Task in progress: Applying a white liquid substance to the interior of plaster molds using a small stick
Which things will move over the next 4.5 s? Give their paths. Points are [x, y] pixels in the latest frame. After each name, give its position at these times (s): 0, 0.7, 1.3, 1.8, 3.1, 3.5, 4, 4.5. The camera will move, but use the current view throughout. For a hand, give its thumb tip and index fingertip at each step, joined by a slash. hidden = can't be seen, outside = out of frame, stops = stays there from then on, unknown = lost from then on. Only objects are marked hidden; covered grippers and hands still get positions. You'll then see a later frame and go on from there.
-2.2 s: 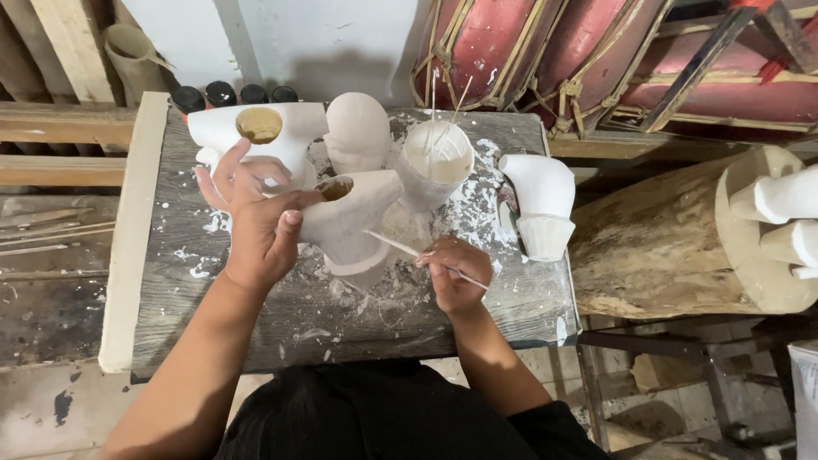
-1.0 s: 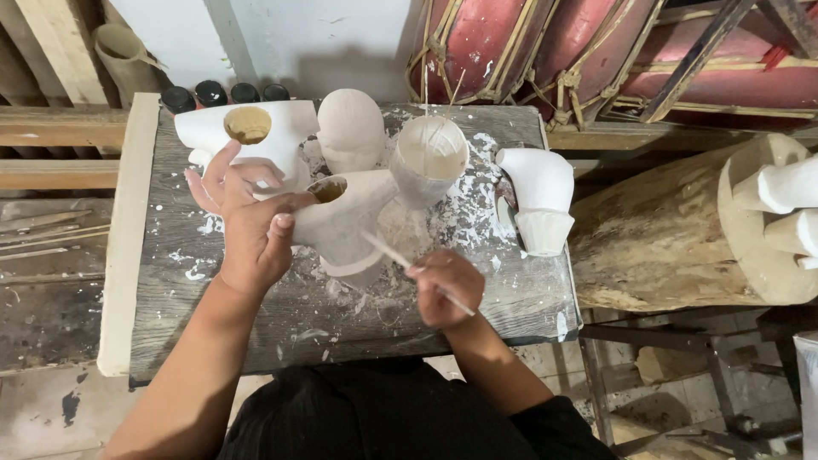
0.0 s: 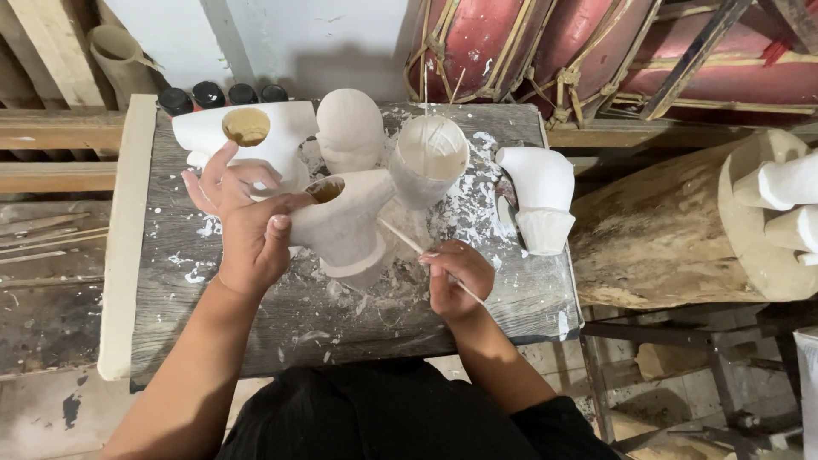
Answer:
thin white brush stick: [432, 261] [430, 263] [434, 245] [400, 226] [464, 228] [416, 284] [430, 266] [419, 278]
left hand: [285, 220]/[317, 201] [280, 220]/[309, 199] [278, 227]/[310, 206] [267, 242]/[313, 221] [262, 237]/[304, 211] stops
right hand: [433, 261]/[424, 264] [431, 264]/[423, 268] [451, 247]/[448, 240] [419, 213]/[411, 215] [478, 229]/[483, 233] [424, 291]/[412, 291] [436, 270]/[426, 273] [429, 285]/[418, 285]

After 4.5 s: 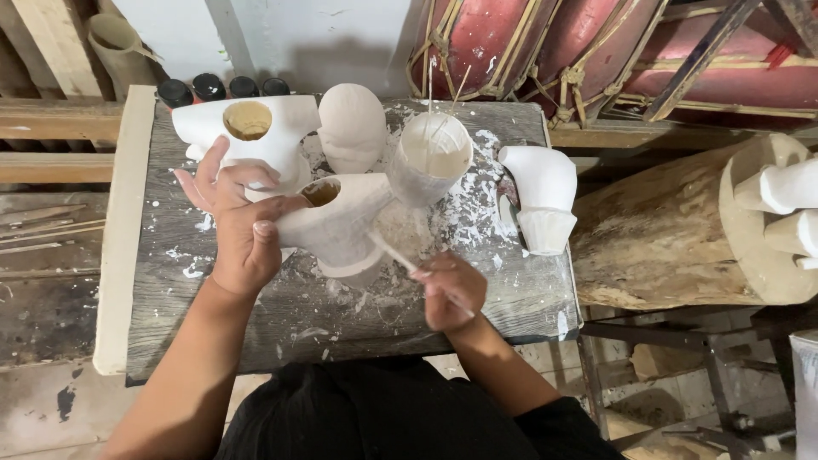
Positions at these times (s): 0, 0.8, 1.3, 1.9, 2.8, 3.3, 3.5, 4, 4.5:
thin white brush stick: [421, 275] [413, 284] [424, 281] [429, 259] [402, 221] [417, 218] [453, 221] [433, 232] [432, 240]
right hand: [430, 282]/[419, 282] [421, 291]/[411, 293] [433, 285]/[421, 289] [451, 259]/[440, 260] [420, 202]/[413, 211] [435, 198]/[430, 207] [470, 210]/[466, 211] [448, 235]/[436, 235] [434, 239]/[422, 244]

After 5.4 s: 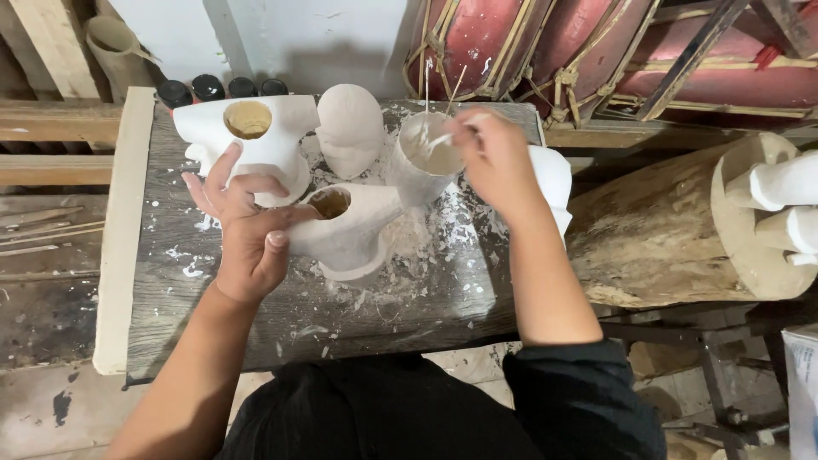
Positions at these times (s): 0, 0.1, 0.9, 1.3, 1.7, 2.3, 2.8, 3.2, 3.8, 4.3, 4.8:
thin white brush stick: [447, 135] [443, 125] [428, 139] [438, 134] [454, 132] [464, 148] [469, 158] [468, 159] [489, 198] [419, 266] [430, 265]
left hand: [282, 241]/[318, 222] [282, 244]/[317, 226] [351, 254]/[347, 231] [319, 255]/[346, 239] [338, 247]/[345, 235] [338, 240]/[361, 215] [320, 238]/[349, 203] [323, 237]/[351, 197] [324, 234]/[351, 196] [317, 227]/[346, 191] [317, 227]/[343, 196]
right hand: [460, 126]/[450, 126] [433, 132]/[430, 134] [419, 153]/[417, 149] [436, 142]/[425, 149] [447, 138]/[447, 138] [461, 147]/[457, 142] [467, 157]/[462, 157] [467, 155]/[463, 153] [535, 213]/[515, 205] [423, 275]/[420, 272] [441, 265]/[429, 266]

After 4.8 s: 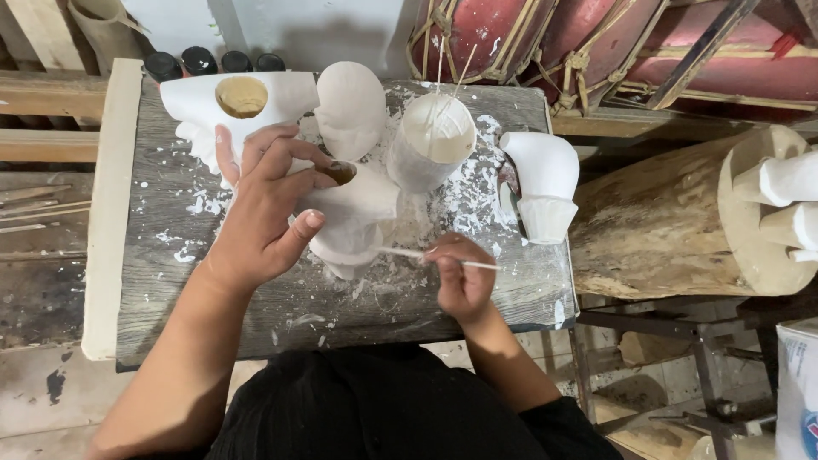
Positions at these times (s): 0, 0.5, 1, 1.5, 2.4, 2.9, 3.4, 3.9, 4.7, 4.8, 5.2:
thin white brush stick: [432, 257] [437, 252] [447, 250] [428, 257] [429, 250] [452, 237] [434, 255] [436, 247] [447, 247] [454, 243] [458, 242]
left hand: [317, 217]/[344, 183] [317, 218]/[342, 187] [317, 219]/[342, 190] [317, 220]/[344, 187] [321, 220]/[343, 194] [322, 221]/[348, 191] [325, 222]/[343, 192] [335, 230]/[351, 190] stops
right hand: [444, 257]/[431, 258] [447, 252]/[433, 252] [457, 251]/[442, 250] [438, 254]/[424, 260] [442, 248]/[429, 251] [464, 238]/[451, 239] [445, 256]/[432, 258] [454, 246]/[439, 248] [458, 248]/[445, 245] [466, 248]/[454, 246] [471, 243]/[457, 246]

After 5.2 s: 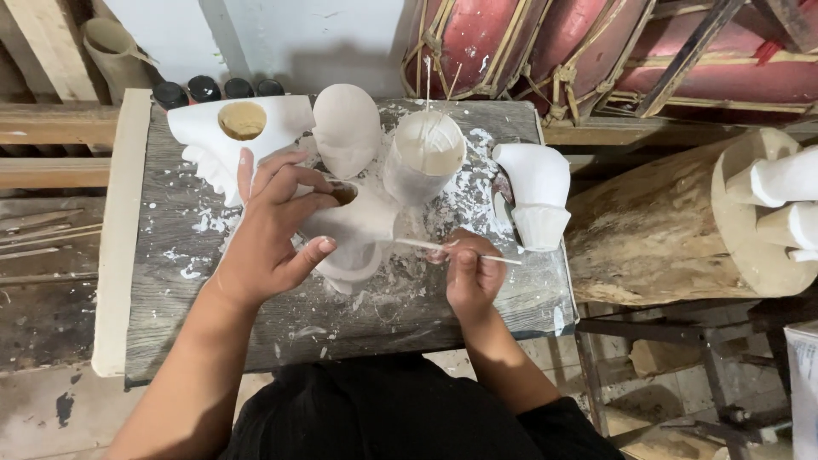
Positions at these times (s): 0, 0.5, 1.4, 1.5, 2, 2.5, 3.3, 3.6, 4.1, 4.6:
thin white brush stick: [451, 250] [437, 261] [441, 280] [429, 282] [467, 266] [442, 237] [409, 278] [411, 271] [433, 239] [435, 241]
left hand: [333, 244]/[347, 203] [333, 247]/[341, 204] [319, 238]/[346, 191] [320, 238]/[345, 190] [321, 236]/[344, 191] [324, 236]/[333, 205] [324, 237]/[333, 200] [330, 241]/[336, 202] [325, 240]/[334, 204] [320, 244]/[331, 214]
right hand: [464, 251]/[450, 255] [452, 263]/[439, 262] [455, 285]/[443, 281] [440, 293]/[428, 279] [475, 290]/[468, 270] [459, 241]/[444, 238] [414, 291]/[396, 279] [418, 287]/[401, 274] [453, 238]/[438, 242] [450, 243]/[436, 245]

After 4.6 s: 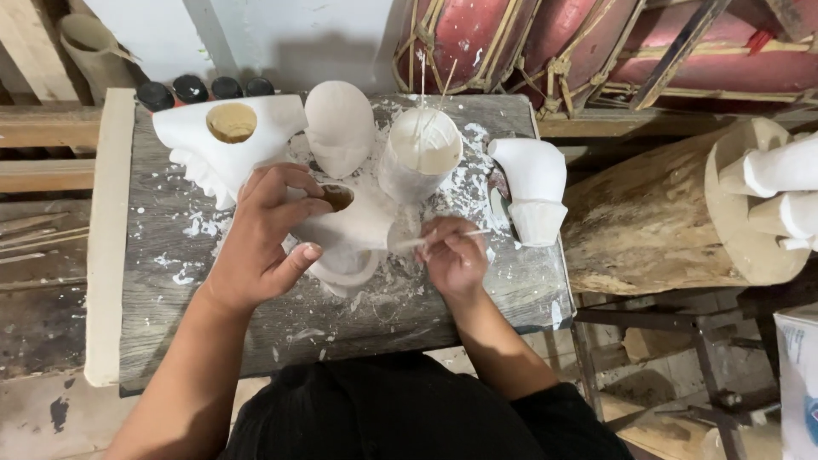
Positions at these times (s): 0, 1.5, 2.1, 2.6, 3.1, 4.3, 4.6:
off-white torso mold with neck hole: [343, 227] [355, 259] [356, 259] [367, 242] [376, 232] [379, 240] [362, 233]
thin white brush stick: [435, 239] [452, 241] [454, 233] [477, 158] [416, 141] stops
left hand: [320, 249]/[330, 216] [406, 303]/[341, 256] [357, 312]/[361, 251] [361, 276]/[366, 218] [388, 263]/[382, 216] [396, 285]/[390, 230] [381, 270]/[365, 218]
right hand: [450, 241]/[435, 243] [462, 242]/[453, 240] [466, 236]/[457, 230] [477, 164]/[468, 164] [415, 155]/[408, 154] [419, 136]/[414, 158] [407, 140]/[398, 141]

